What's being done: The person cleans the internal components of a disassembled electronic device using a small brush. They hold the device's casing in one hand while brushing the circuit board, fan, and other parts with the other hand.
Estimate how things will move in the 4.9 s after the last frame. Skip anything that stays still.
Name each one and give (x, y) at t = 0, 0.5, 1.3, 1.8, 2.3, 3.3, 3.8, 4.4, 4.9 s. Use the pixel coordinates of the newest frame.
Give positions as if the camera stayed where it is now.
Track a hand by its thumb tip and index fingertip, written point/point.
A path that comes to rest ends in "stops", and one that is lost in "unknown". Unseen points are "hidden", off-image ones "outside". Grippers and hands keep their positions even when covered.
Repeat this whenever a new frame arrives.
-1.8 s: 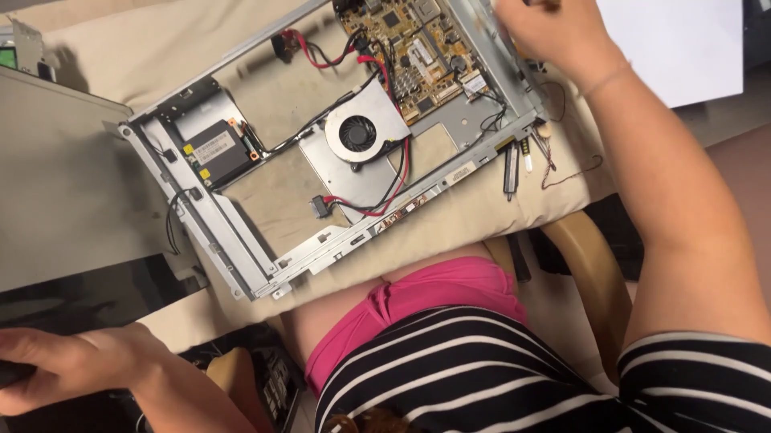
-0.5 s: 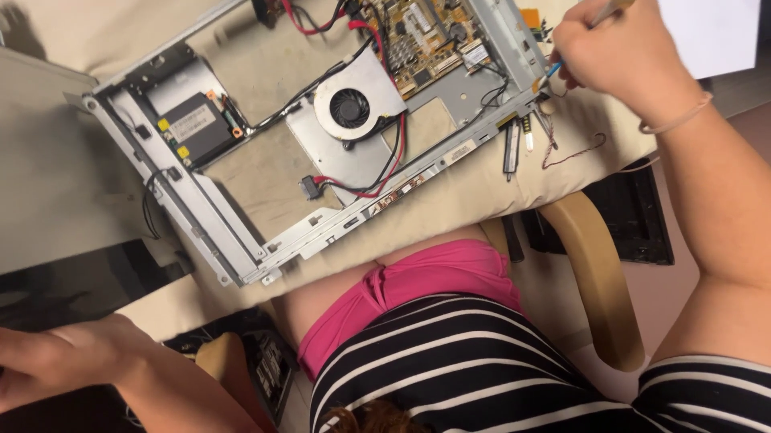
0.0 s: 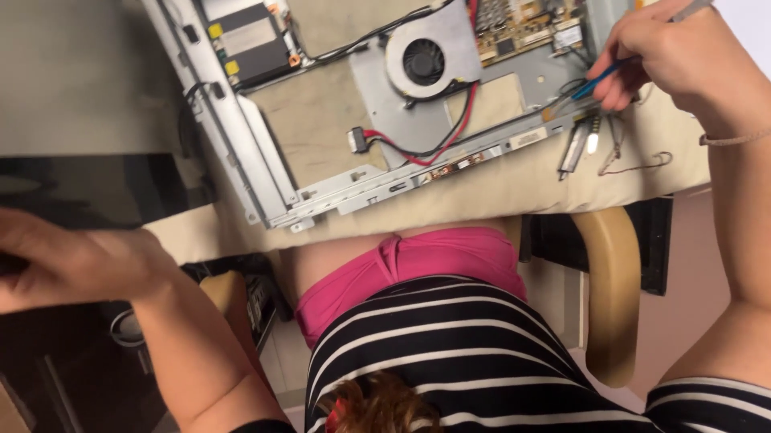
small blue-handled brush: (626, 60) (543, 97) (338, 210) (390, 175) (348, 165) (290, 121) (271, 145) (264, 141) (255, 87)
display panel with glossy black bezel: (84, 138) (53, 164) outside (11, 227) outside outside outside outside outside
left hand: outside/(8, 237) outside outside/(36, 221) outside/(39, 216) outside/(47, 213) outside/(65, 248) outside/(60, 249) (3, 215)/(63, 240) outside/(69, 252)
right hand: (626, 51)/(599, 73) (546, 105)/(507, 112) (333, 213)/(314, 219) (383, 183)/(363, 201) (345, 166)/(327, 185) (280, 123)/(259, 120) (273, 163)/(266, 170) (263, 153)/(247, 143) (254, 97)/(239, 90)

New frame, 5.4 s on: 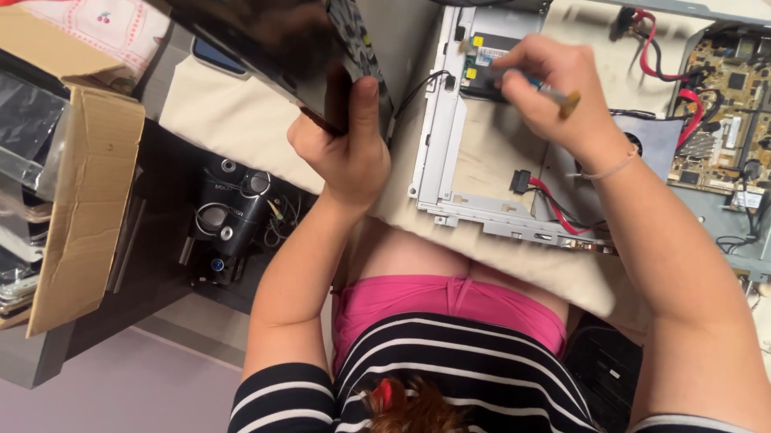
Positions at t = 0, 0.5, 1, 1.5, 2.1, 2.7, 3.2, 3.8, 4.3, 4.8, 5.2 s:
small blue-handled brush: (518, 76) (546, 12) (585, 3) (594, 21) (591, 43) (614, 72) (685, 166) (718, 175) (711, 162) (709, 184) (726, 161)
display panel with glossy black bezel: (307, 51) (292, 49) (259, 40) (245, 32) (264, 26) (309, 45) (346, 52) (368, 53) (366, 50) (363, 48) (369, 45)
left hand: (363, 83)/(363, 112) (361, 83)/(357, 120) (361, 85)/(355, 132) (344, 82)/(344, 129) (355, 83)/(354, 128) (348, 78)/(345, 94) (350, 77)/(349, 121) (346, 71)/(346, 118) stops
right hand: (508, 76)/(498, 68) (514, 9)/(516, 26) (531, 5)/(531, 23) (578, 13)/(574, 39) (582, 38)/(567, 41) (606, 77)/(602, 69) (696, 165)/(672, 160) (728, 180)/(695, 175) (718, 171)/(696, 163) (716, 182)/(698, 184) (736, 167)/(711, 164)

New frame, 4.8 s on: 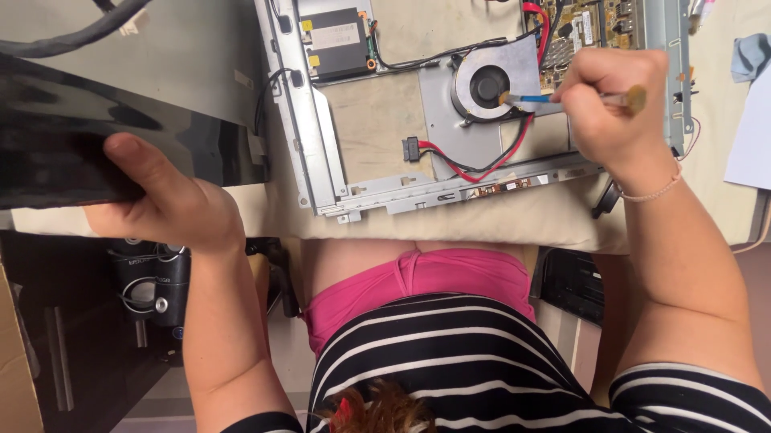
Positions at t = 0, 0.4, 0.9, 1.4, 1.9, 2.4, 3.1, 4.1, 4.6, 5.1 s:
small blue-handled brush: (566, 99) (572, 71) (571, 71) (597, 125) (465, 145) (467, 118) (535, 134) outside outside outside
display panel with glossy black bezel: (127, 102) (135, 96) (142, 89) (149, 91) (119, 101) (119, 107) (150, 96) (163, 63) (170, 58) (201, 42)
left hand: (109, 140)/(158, 178) (109, 139)/(156, 179) (105, 140)/(142, 154) (105, 142)/(109, 121) (111, 146)/(154, 169) (99, 141)/(155, 188) (102, 138)/(139, 153) (94, 164)/(120, 189) (96, 172)/(121, 201) (108, 169)/(101, 176)
right hand: (570, 95)/(558, 102) (581, 74)/(561, 79) (579, 77)/(558, 81) (608, 119)/(587, 124) (472, 152)/(465, 148) (471, 132)/(460, 127) (551, 135)/(535, 146) outside outside outside

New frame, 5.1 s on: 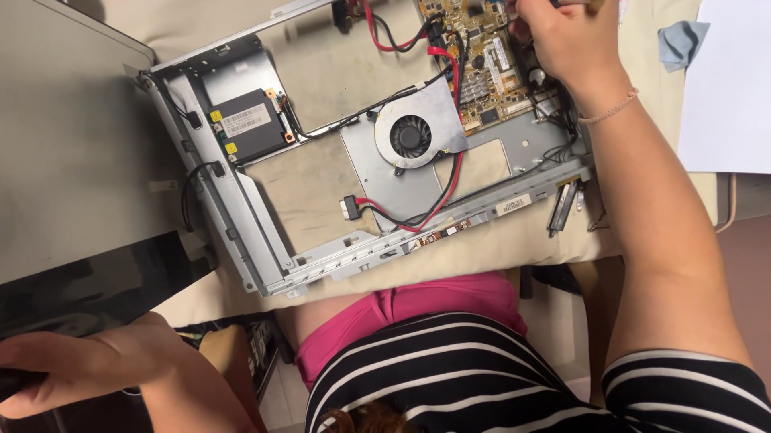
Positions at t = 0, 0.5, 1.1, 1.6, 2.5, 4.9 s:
small blue-handled brush: (530, 2) (560, 22) (555, 41) (571, 59) (547, 134) (638, 125)
display panel with glossy black bezel: (87, 192) (92, 189) (103, 187) (87, 192) (92, 202) (115, 196)
left hand: (4, 355)/(3, 360) outside (14, 357)/outside (10, 353)/outside (3, 352)/outside (3, 341)/(34, 348)
right hand: outside/(523, 20) (555, 23)/(536, 33) (543, 44)/(522, 56) (564, 60)/(544, 72) (538, 127)/(515, 130) (639, 122)/(617, 108)

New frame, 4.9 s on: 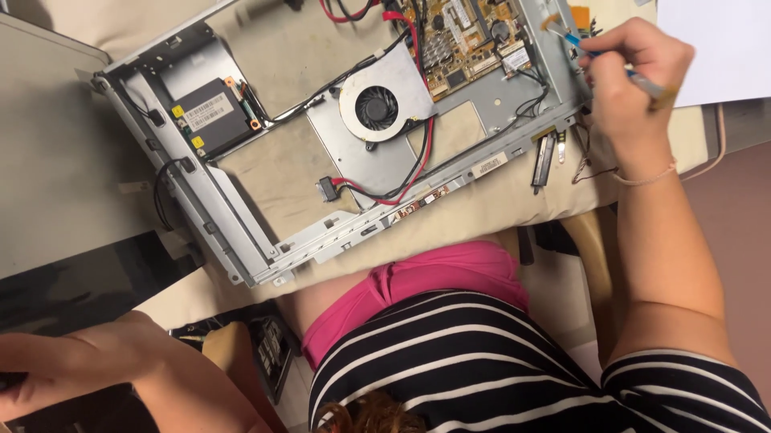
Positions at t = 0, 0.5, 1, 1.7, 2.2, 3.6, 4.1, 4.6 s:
small blue-handled brush: (606, 61) (566, 5) outside outside outside (525, 14) (426, 91) (423, 91)
display panel with glossy black bezel: (75, 192) (43, 189) (26, 195) (9, 208) (5, 214) (3, 239) outside outside
left hand: outside/(12, 347) outside outside outside/(43, 353) outside/(30, 348) outside/(42, 346) outside/(32, 355) outside/(18, 356)

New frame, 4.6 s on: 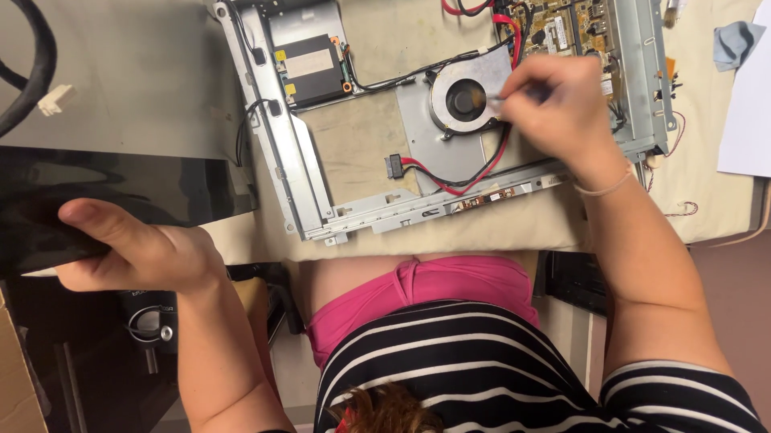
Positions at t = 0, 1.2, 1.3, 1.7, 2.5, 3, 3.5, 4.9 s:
small blue-handled brush: (530, 94) (553, 109) (515, 107) (420, 102) (340, 37) (358, 12) (363, 19) (325, 24)
display panel with glossy black bezel: (118, 130) (107, 141) (96, 144) (14, 184) outside outside outside outside
left hand: (64, 209)/(113, 238) (78, 208)/(126, 216) (78, 208)/(131, 227) (98, 206)/(123, 202) (81, 204)/(130, 236) (92, 202)/(138, 240) (83, 205)/(136, 241) (110, 202)/(147, 223)
right hand: (508, 97)/(502, 93) (539, 103)/(518, 103) (525, 110)/(508, 109) (423, 107)/(428, 100) (341, 41)/(342, 39) (363, 7)/(351, 19) outside/(368, 10) (317, 20)/(313, 33)

